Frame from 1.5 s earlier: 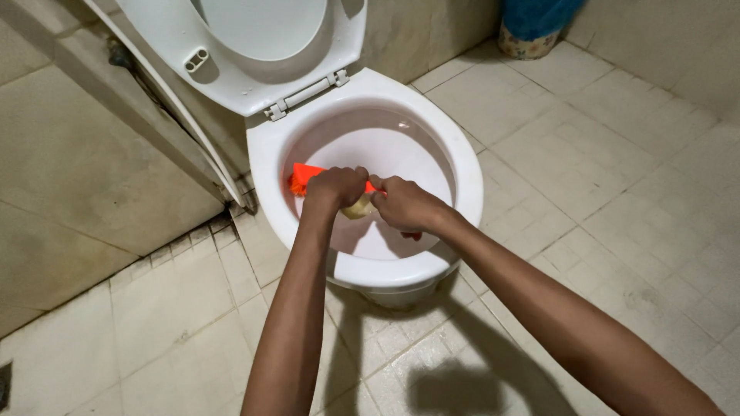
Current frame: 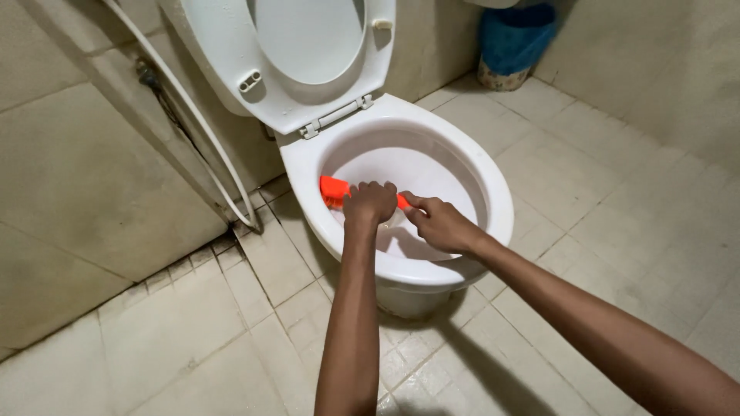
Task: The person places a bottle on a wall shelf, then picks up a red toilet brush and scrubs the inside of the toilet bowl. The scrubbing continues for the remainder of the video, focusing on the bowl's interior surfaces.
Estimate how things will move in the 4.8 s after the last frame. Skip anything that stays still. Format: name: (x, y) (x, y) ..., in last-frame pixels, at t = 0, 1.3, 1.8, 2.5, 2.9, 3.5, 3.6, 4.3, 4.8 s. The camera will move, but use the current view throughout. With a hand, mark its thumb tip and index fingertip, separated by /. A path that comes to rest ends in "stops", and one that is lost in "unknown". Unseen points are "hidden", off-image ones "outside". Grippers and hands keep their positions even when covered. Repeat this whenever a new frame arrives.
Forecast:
red toilet brush: (338, 193) (328, 185) (330, 193) (326, 181) (325, 197) (326, 199) (326, 190) (331, 226) (324, 186)
left hand: (387, 193)/(385, 194) (364, 176)/(355, 186) (372, 195)/(364, 204) (365, 186)/(351, 188) (372, 192)/(361, 208) (368, 208)/(368, 214) (371, 196)/(370, 202) (374, 222)/(378, 231) (372, 177)/(362, 198)
right hand: (406, 209)/(400, 195) (394, 200)/(389, 188) (408, 206)/(396, 189) (393, 199)/(387, 184) (401, 209)/(395, 194) (404, 208)/(394, 200) (399, 198)/(395, 193) (431, 219)/(409, 211) (396, 194)/(391, 185)

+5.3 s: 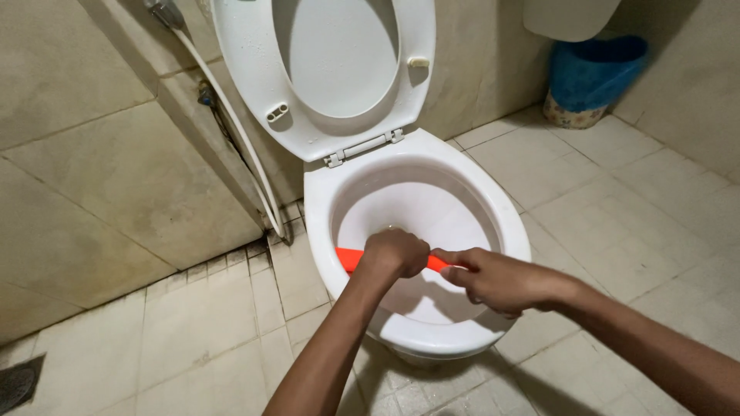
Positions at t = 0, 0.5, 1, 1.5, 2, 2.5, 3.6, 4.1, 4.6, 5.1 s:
red toilet brush: (350, 259) (356, 208) (350, 261) (352, 219) (350, 255) (346, 248) (344, 239) (358, 198) (419, 199) (445, 203)
left hand: (402, 259)/(407, 264) (402, 216)/(397, 221) (406, 254)/(407, 264) (398, 228)/(394, 228) (411, 242)/(408, 251) (400, 241)/(399, 247) (398, 233)/(399, 239) (401, 196)/(391, 198) (430, 202)/(431, 195) (461, 218)/(468, 226)
right hand: (446, 268)/(432, 253) (417, 235)/(420, 217) (451, 265)/(444, 258) (418, 240)/(411, 230) (452, 257)/(437, 243) (441, 255)/(433, 248) (430, 247)/(423, 241) (420, 232)/(409, 204) (459, 236)/(441, 211) (474, 245)/(463, 231)

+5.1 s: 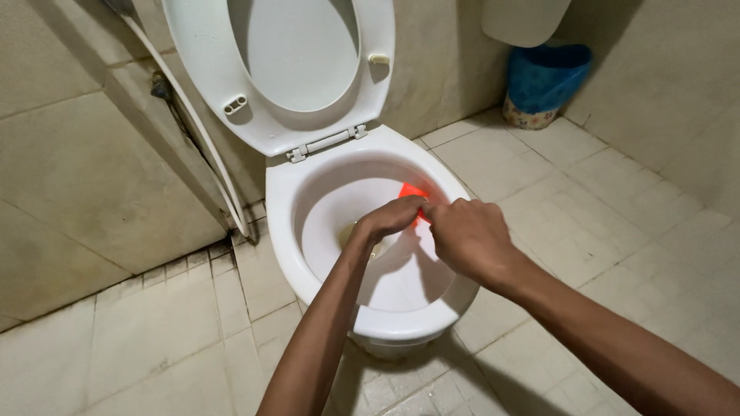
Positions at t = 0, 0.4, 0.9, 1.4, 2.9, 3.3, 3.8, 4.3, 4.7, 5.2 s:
red toilet brush: (413, 194) (367, 187) (406, 200) (383, 192) (388, 198) (408, 230) (363, 210) (383, 191) (387, 198) (392, 233)
left hand: (429, 209)/(435, 217) (386, 200)/(379, 192) (415, 201)/(417, 199) (405, 203)/(407, 217) (416, 200)/(405, 200) (442, 215)/(443, 220) (394, 215)/(409, 233) (409, 184)/(407, 205) (416, 198)/(418, 216) (418, 207)/(423, 228)
right hand: (440, 231)/(430, 218) (405, 227)/(385, 213) (435, 234)/(416, 216) (431, 234)/(408, 212) (429, 226)/(415, 212) (451, 232)/(445, 226) (411, 231)/(395, 222) (424, 210)/(412, 198) (433, 219)/(429, 216) (429, 222)/(436, 228)

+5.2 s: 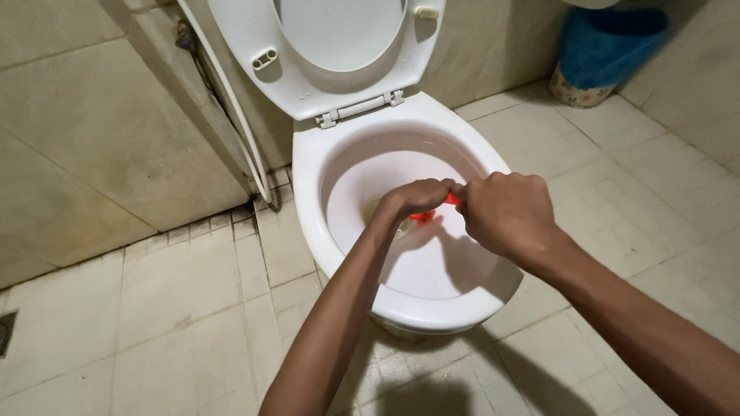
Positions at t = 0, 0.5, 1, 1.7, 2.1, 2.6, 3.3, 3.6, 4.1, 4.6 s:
red toilet brush: (423, 214) (389, 184) (382, 172) (450, 173) (443, 169) (399, 160) (344, 186) (345, 180) (409, 163) (438, 163)
left hand: (453, 188)/(456, 210) (425, 189)/(425, 200) (430, 192)/(423, 189) (495, 183)/(466, 164) (483, 184)/(469, 170) (447, 173)/(419, 160) (407, 188)/(367, 186) (405, 186)/(365, 182) (452, 178)/(421, 170) (483, 189)/(487, 188)
right hand: (468, 206)/(476, 213) (452, 206)/(436, 194) (453, 207)/(442, 199) (517, 234)/(504, 203) (491, 228)/(479, 203) (475, 216)/(461, 200) (447, 219)/(424, 211) (447, 217)/(419, 208) (484, 223)/(460, 204) (498, 226)/(495, 213)

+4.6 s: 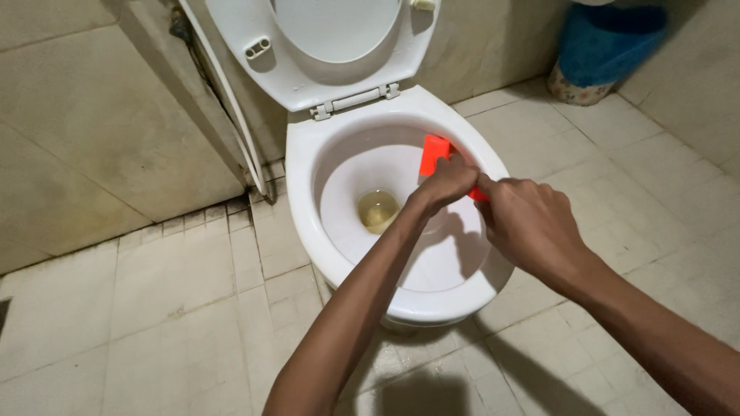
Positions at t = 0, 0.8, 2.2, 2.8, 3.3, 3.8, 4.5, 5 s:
red toilet brush: (434, 155) (341, 170) (457, 173) (411, 150) (468, 192) (436, 165) (458, 222) (444, 193)
left hand: (478, 182)/(483, 181) (406, 171)/(365, 169) (496, 176)/(496, 193) (428, 148)/(434, 158) (475, 201)/(478, 212) (457, 183)/(455, 181) (488, 209)/(489, 218) (466, 191)/(469, 208)
right hand: (492, 218)/(489, 205) (436, 198)/(419, 190) (502, 218)/(508, 222) (456, 188)/(438, 173) (482, 252)/(482, 231) (469, 233)/(457, 198) (507, 244)/(522, 242) (492, 234)/(484, 220)

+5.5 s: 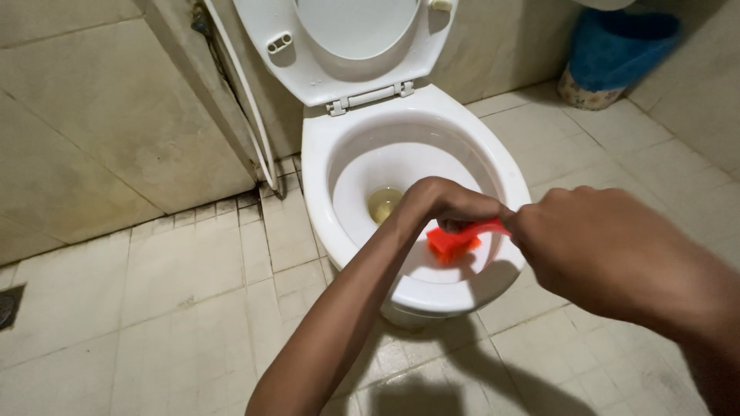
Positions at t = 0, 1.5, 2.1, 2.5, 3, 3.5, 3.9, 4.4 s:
red toilet brush: (453, 242) (362, 150) (450, 155) (447, 151) (400, 149) (371, 155) (418, 151) (428, 143)
left hand: (508, 227)/(480, 239) (395, 151)/(380, 152) (482, 171)/(490, 179) (475, 165)/(479, 170) (438, 158)/(415, 150) (409, 158)/(379, 156) (435, 161)/(423, 154) (453, 158)/(453, 159)
right hand: (548, 248)/(559, 256) (421, 192)/(396, 166) (499, 207)/(471, 183) (494, 209)/(467, 181) (466, 195)/(440, 173) (448, 196)/(422, 173) (462, 192)/(438, 177) (462, 195)/(455, 175)

